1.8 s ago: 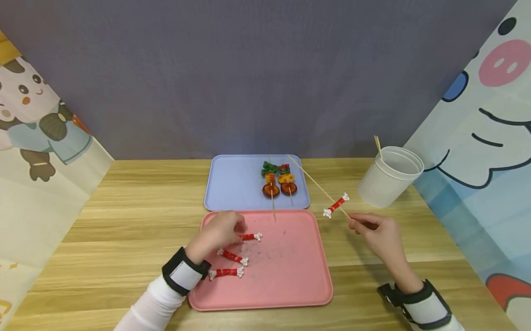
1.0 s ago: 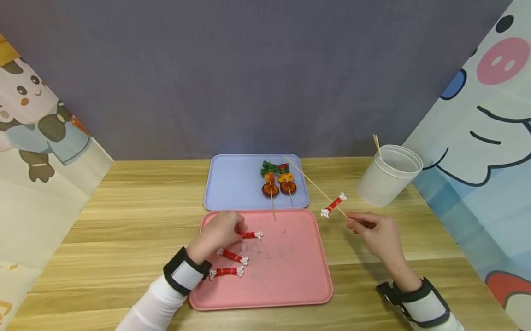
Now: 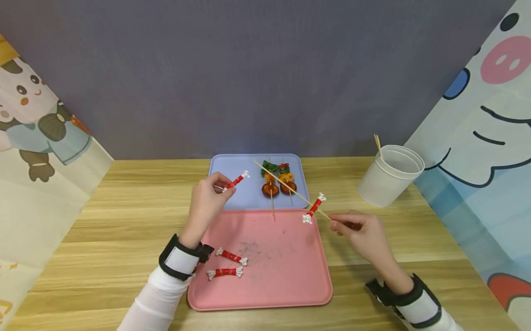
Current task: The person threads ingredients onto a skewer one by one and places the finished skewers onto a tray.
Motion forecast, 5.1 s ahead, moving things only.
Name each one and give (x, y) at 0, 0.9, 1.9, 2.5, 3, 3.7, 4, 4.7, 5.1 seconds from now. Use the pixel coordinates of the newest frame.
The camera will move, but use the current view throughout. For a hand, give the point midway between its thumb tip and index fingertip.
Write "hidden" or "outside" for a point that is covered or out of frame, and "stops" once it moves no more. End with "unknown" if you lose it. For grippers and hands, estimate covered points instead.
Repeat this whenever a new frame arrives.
wooden skewer: (293, 191) (281, 192) (280, 193) (281, 192) (282, 193) (281, 192) stops
red and white toy food piece: (314, 208) (306, 210) (305, 211) (305, 211) (306, 210) (302, 211) (302, 212) (298, 208) (297, 207)
red and white toy food piece: (236, 182) (232, 160) (234, 162) (238, 160) (240, 162) (259, 173) (258, 173) (279, 187) (286, 193)
left hand: (234, 187) (229, 165) (233, 166) (236, 164) (238, 167) (257, 178) (258, 180) (276, 194) (284, 201)
right hand: (334, 222) (326, 224) (324, 225) (324, 225) (326, 224) (321, 227) (321, 226) (316, 223) (315, 222)

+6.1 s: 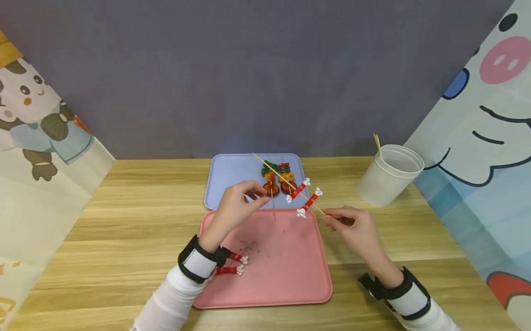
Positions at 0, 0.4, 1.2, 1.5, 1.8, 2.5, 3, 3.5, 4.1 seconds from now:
wooden skewer: (290, 186) (299, 189) (319, 189) (322, 191) (321, 191) (322, 192) (320, 190) (308, 184) (294, 181)
red and white toy food piece: (309, 202) (316, 204) (336, 205) (339, 206) (338, 206) (337, 207) (334, 204) (326, 199) (315, 198)
red and white toy food piece: (298, 190) (305, 193) (325, 194) (328, 194) (327, 195) (327, 195) (324, 192) (314, 188) (303, 187)
red and white toy food piece: (233, 256) (233, 256) (233, 256) (233, 259) (233, 259) (233, 260) (236, 245) (243, 219) (245, 184)
left hand: (270, 198) (253, 216) (231, 241) (227, 254) (224, 256) (224, 256) (228, 241) (236, 219) (238, 188)
right hand: (327, 216) (334, 217) (353, 219) (357, 220) (356, 220) (355, 220) (353, 217) (344, 213) (334, 211)

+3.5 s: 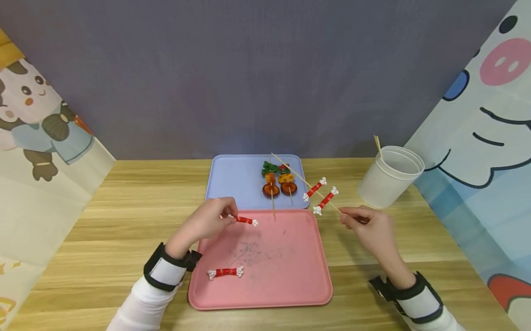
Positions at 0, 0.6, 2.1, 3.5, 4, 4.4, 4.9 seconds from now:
wooden skewer: (308, 185) (295, 182) (277, 185) stops
red and white toy food piece: (326, 200) (315, 199) (304, 203) (303, 204) stops
red and white toy food piece: (314, 189) (303, 188) (289, 192) stops
red and white toy food piece: (243, 220) (245, 185) (231, 155) (239, 159) (250, 165) (262, 171) (272, 179)
left hand: (236, 220) (238, 189) (226, 160) (236, 165) (247, 170) (260, 177) (269, 184)
right hand: (344, 214) (334, 212) (324, 216) (322, 216) (320, 217) (319, 220) (317, 221)

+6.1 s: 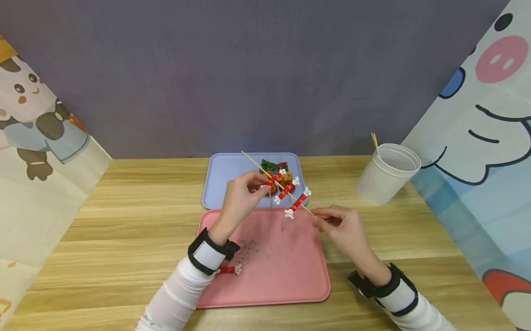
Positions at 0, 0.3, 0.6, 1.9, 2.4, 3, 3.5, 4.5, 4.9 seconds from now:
wooden skewer: (279, 184) (288, 184) (297, 187) (324, 186) (325, 187) (321, 184) (308, 180) (286, 177) (282, 179)
red and white toy food piece: (298, 202) (310, 201) (317, 204) (343, 201) (342, 201) (339, 200) (327, 196) (309, 194) (306, 197)
red and white toy food piece: (286, 190) (297, 189) (305, 192) (331, 190) (331, 190) (328, 189) (316, 185) (296, 183) (292, 186)
red and white toy food piece: (275, 178) (283, 181) (292, 184) (319, 181) (318, 181) (315, 180) (303, 177) (281, 176) (277, 178)
red and white toy food piece: (226, 269) (226, 269) (226, 269) (225, 270) (225, 271) (227, 265) (233, 231) (226, 173) (227, 159)
left hand: (271, 185) (259, 195) (249, 224) (215, 273) (215, 272) (214, 265) (223, 235) (221, 181) (222, 167)
right hand: (316, 218) (327, 215) (335, 216) (361, 215) (360, 214) (358, 214) (346, 207) (329, 206) (327, 208)

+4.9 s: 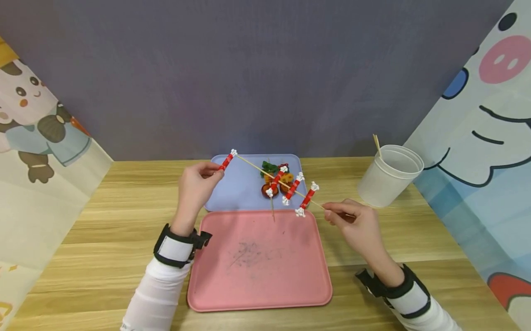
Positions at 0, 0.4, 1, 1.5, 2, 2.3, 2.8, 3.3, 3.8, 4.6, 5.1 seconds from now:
wooden skewer: (282, 181) (278, 180) (277, 182) (278, 182) (278, 182) (279, 182) (276, 182) (276, 184) (277, 186) (264, 186) (252, 183)
red and white toy food piece: (307, 200) (305, 197) (303, 199) (305, 199) (305, 199) (305, 199) (301, 201) (300, 202) (297, 206) (270, 206) (254, 197)
red and white toy food piece: (293, 188) (291, 187) (289, 189) (291, 189) (291, 189) (291, 189) (288, 191) (286, 191) (285, 194) (267, 191) (253, 187)
red and white toy food piece: (277, 180) (274, 179) (273, 180) (274, 181) (274, 181) (274, 181) (273, 181) (272, 182) (271, 183) (261, 177) (250, 176)
red and white toy food piece: (227, 162) (230, 153) (232, 155) (233, 155) (234, 153) (236, 154) (249, 161) (259, 167) (259, 169) (256, 162) (248, 165)
left hand: (222, 169) (226, 160) (228, 161) (228, 160) (229, 158) (231, 161) (245, 168) (255, 176) (255, 176) (222, 166) (172, 179)
right hand: (328, 211) (325, 208) (323, 210) (325, 210) (325, 210) (325, 210) (321, 213) (318, 215) (314, 222) (278, 226) (257, 214)

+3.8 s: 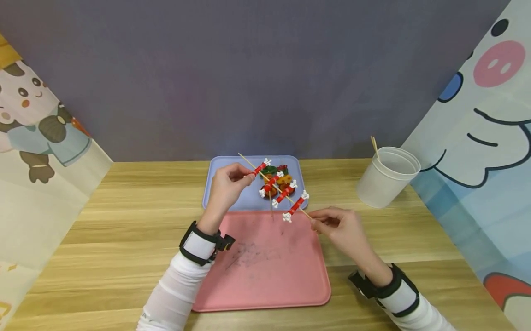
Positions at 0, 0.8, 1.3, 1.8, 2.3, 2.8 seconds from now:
wooden skewer: (276, 187) (264, 186) (252, 183) (251, 184) (247, 186) (246, 187)
red and white toy food piece: (296, 206) (270, 206) (253, 198) (251, 196) (248, 198) (246, 200)
red and white toy food piece: (285, 194) (267, 192) (253, 188) (251, 186) (248, 188) (246, 191)
red and white toy food piece: (271, 184) (261, 178) (250, 177) (249, 177) (247, 179) (246, 181)
red and white toy food piece: (259, 169) (256, 163) (248, 166) (248, 167) stops
left hand: (255, 176) (222, 166) (173, 179) (166, 180) stops
right hand: (313, 222) (278, 226) (257, 214) (254, 212) (249, 212) (249, 214)

